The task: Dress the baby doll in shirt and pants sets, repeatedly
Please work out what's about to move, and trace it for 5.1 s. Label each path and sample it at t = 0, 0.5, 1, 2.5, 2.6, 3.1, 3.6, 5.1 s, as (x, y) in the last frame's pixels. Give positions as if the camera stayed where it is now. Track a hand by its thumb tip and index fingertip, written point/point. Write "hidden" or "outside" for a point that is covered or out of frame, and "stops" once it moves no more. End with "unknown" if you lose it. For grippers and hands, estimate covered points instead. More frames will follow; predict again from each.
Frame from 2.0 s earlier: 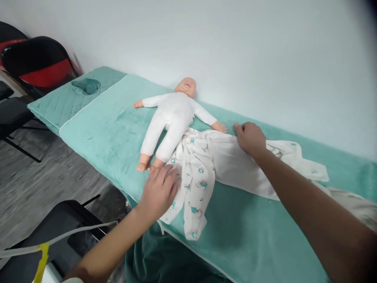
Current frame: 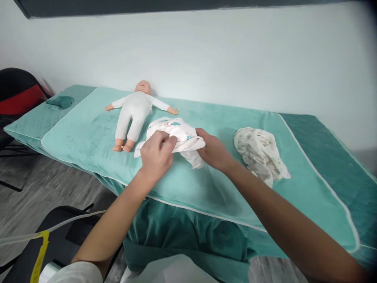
bundle of white teal-print baby clothes: (178, 138) (191, 136) (183, 152) (72, 238) (97, 227) stops
cream patterned baby shirt: (255, 149) (255, 149) (255, 149) (255, 149) (255, 149) (255, 149) (253, 142) (213, 153)
cream patterned baby pants: (268, 161) (268, 161) (268, 161) (268, 161) (268, 161) (268, 161) (268, 161) (232, 146)
left hand: (165, 143)/(176, 140) (185, 147)/(178, 124) (185, 164)/(167, 138) (100, 244)/(81, 232) (116, 236)/(108, 219) (169, 187)/(176, 177) (224, 147)/(225, 145) (198, 126)/(202, 129)
right hand: (190, 141)/(188, 135) (196, 129)/(185, 126) (190, 146)/(177, 139) (192, 161)/(189, 160) (200, 162)/(197, 159) (261, 164)/(259, 161) (242, 148)/(242, 152) (227, 139)/(229, 139)

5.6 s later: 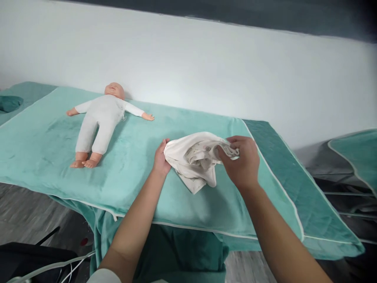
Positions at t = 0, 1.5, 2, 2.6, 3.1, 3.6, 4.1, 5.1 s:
cream patterned baby shirt: (188, 160) (192, 160) (193, 159) (189, 161) (154, 156) (148, 158) (164, 173) (175, 202)
cream patterned baby pants: (213, 153) (255, 182) stops
left hand: (165, 137)/(169, 141) (170, 146)/(166, 141) (170, 152)/(165, 144) (172, 148)/(168, 143) (155, 125)/(152, 123) (155, 139)/(147, 140) (153, 134)/(172, 127) (156, 142)/(169, 140)
right hand: (217, 149)/(228, 151) (213, 206)/(215, 198) outside/(187, 277) (212, 279)/(204, 272) (177, 151)/(179, 137) (216, 159)/(219, 151) (184, 161)/(192, 154) (191, 182)/(193, 182)

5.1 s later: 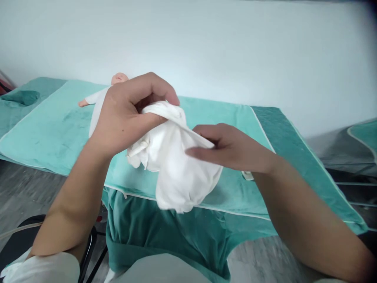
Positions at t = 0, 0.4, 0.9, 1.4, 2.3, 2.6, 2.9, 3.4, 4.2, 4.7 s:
cream patterned baby shirt: (177, 161) (181, 135) (181, 139) (173, 151) (177, 137) (177, 138) (176, 138) (176, 136) (180, 137) (178, 139)
left hand: (161, 115)/(171, 110) (141, 113)/(146, 109) (137, 113)/(139, 110) (166, 138)/(166, 134) (167, 118)/(162, 111) (168, 119)/(162, 114) (169, 126)/(162, 119) (166, 131)/(162, 124) (176, 143)/(169, 151) (175, 141)/(169, 149)
right hand: (190, 150)/(193, 151) (223, 120)/(214, 117) (241, 116)/(227, 113) (181, 138)/(183, 131) (186, 121)/(193, 112) (185, 121)/(189, 116) (178, 127)/(180, 121) (177, 136)/(181, 128) (222, 136)/(229, 133) (231, 129)/(235, 123)

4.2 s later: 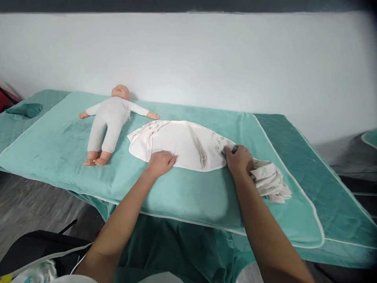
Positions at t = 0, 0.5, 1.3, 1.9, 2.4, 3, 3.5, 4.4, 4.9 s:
baby doll: (113, 112) (113, 112) (113, 112) (113, 112) (113, 112) (113, 114) (119, 114) (183, 136) (182, 141)
cream patterned baby shirt: (181, 145) (180, 146) (189, 147) (189, 149) (183, 144) (201, 158) stops
left hand: (176, 156)/(170, 163) (175, 153)/(169, 161) (133, 145)/(133, 140) (132, 142)/(130, 135) (133, 151)/(138, 148) (106, 136)/(101, 128) (105, 115)/(110, 113) (172, 142)/(168, 135) (166, 144)/(169, 139)
right hand: (226, 147)/(233, 143) (235, 139)/(238, 133) (158, 134)/(161, 128) (149, 145)/(155, 136) (160, 153)/(166, 143) (131, 106)/(138, 105) (119, 93)/(126, 96) (182, 115)/(188, 107) (154, 129)/(154, 125)

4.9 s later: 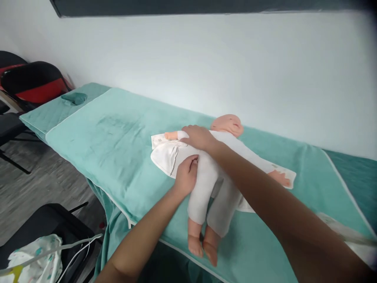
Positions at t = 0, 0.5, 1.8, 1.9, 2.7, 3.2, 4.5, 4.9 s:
baby doll: (217, 164) (225, 170) (223, 156) (219, 155) (210, 158) (206, 159) (195, 147) (194, 147)
cream patterned baby shirt: (172, 157) (191, 164) (206, 164) (207, 163) (237, 189) (232, 186) (230, 177) (239, 174)
left hand: (194, 160)/(199, 155) (172, 140)/(174, 141) (202, 134)/(203, 141) (204, 132)/(205, 139) (207, 138)/(211, 135) (217, 132)/(217, 131) (224, 146)/(230, 146) (230, 144)/(235, 137)
right hand: (183, 139)/(183, 134) (189, 143)/(192, 140) (242, 152)/(244, 148) (238, 153)/(239, 147) (224, 156)/(221, 145) (222, 155)/(217, 143) (262, 158)/(269, 166) (264, 152)/(251, 151)

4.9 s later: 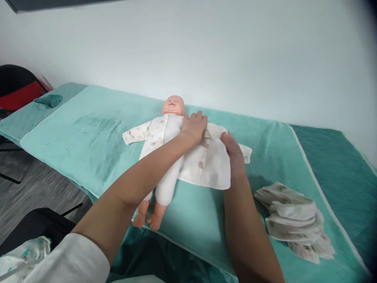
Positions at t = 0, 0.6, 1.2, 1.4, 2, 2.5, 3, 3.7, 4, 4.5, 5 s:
baby doll: (168, 137) (168, 144) (168, 144) (168, 144) (168, 144) (168, 144) (168, 144) (172, 137) (176, 130) stops
cream patterned baby shirt: (200, 157) (177, 144) (172, 145) (172, 144) (165, 144) (165, 145) (166, 145) (173, 138) (177, 130) (178, 132) (175, 132)
cream patterned baby pants: (296, 220) (296, 220) (296, 220) (296, 220) (296, 220) (296, 220) (296, 220) (296, 220) (296, 220) (296, 220) (247, 208)
left hand: (199, 130)/(203, 123) (166, 119)/(171, 119) (125, 137)/(128, 126) (122, 133)/(124, 123) (124, 148)/(127, 138) (143, 163)/(145, 152) (137, 161)/(140, 160) (158, 136)/(158, 126) (159, 130)/(159, 124) (153, 139)/(152, 134) (150, 155)/(153, 152)
right hand: (216, 133)/(209, 134) (197, 164)/(184, 147) (201, 150)/(196, 142) (200, 149)/(195, 143) (171, 174)/(171, 167) (183, 179)/(181, 171) (196, 180)/(199, 176) (188, 136)/(191, 134) (195, 126)/(193, 128) (228, 145)/(229, 143) unknown

